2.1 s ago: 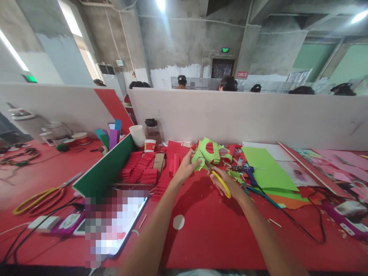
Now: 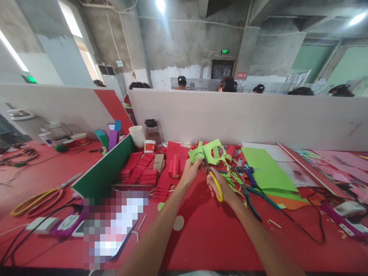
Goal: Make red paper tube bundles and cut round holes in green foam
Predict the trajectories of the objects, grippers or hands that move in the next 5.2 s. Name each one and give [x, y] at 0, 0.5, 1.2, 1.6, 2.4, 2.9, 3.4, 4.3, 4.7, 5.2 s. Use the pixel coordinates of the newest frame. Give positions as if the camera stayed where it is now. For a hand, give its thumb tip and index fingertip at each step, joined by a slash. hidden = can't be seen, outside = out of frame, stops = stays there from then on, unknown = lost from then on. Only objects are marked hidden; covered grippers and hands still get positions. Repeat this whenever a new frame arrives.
right hand: [206, 177]/[204, 176] [206, 176]/[205, 176] [204, 176]/[204, 175] [206, 178]/[205, 177] [208, 177]/[206, 176] [210, 175]/[209, 178] [208, 176]/[208, 179] stops

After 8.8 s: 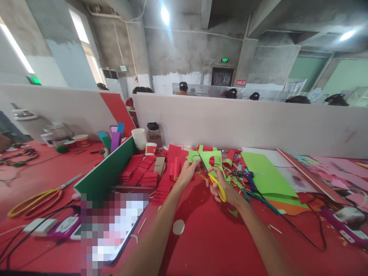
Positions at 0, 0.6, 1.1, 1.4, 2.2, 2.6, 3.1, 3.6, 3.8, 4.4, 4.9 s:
green foam sheet with round holes: [206, 159] [206, 160] [208, 161] [208, 167] [207, 170] [208, 171] stops
left hand: [201, 159]/[200, 168] [201, 160]/[200, 167] [203, 162]/[200, 169] [205, 165]/[200, 171] [205, 166]/[203, 170] [204, 164]/[203, 167] stops
right hand: [209, 185]/[207, 173] [209, 184]/[207, 166] [214, 184]/[206, 169] [216, 180]/[206, 169] [210, 181]/[207, 168] stops

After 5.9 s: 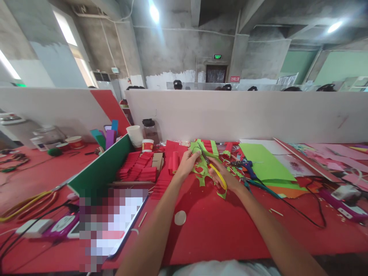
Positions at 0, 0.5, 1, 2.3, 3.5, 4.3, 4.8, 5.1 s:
green foam sheet with round holes: [204, 162] [203, 164] [203, 166] [203, 165] [205, 169] stops

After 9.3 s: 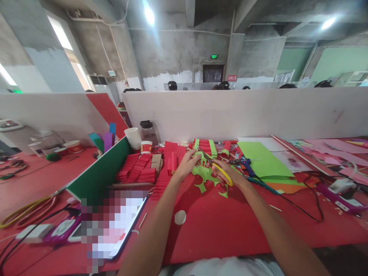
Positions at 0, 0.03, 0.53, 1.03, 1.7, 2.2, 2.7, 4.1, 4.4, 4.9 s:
yellow-handled scissors: [217, 168] [217, 168] [218, 170] [218, 188] [217, 192] stops
green foam sheet with round holes: [204, 172] [204, 173] [204, 175] [202, 173] [202, 173] [204, 174] [207, 176] [215, 181] stops
small green foam disc: hidden hidden [200, 154] [198, 152] hidden hidden hidden [225, 154] [225, 152] [221, 151]
left hand: [202, 155]/[200, 159] [203, 155]/[200, 160] [202, 153]/[199, 160] [199, 154]/[199, 155] [204, 165]/[209, 164] [195, 171]/[198, 166] [211, 166]/[214, 164] [208, 172]/[209, 172] stops
right hand: [209, 168]/[208, 169] [209, 168]/[209, 169] [209, 169]/[211, 169] [219, 189]/[213, 185] [212, 166]/[215, 167] [214, 173]/[213, 174] [211, 172]/[210, 172] [226, 156]/[227, 158] [223, 154]/[224, 154] [221, 148]/[223, 150]

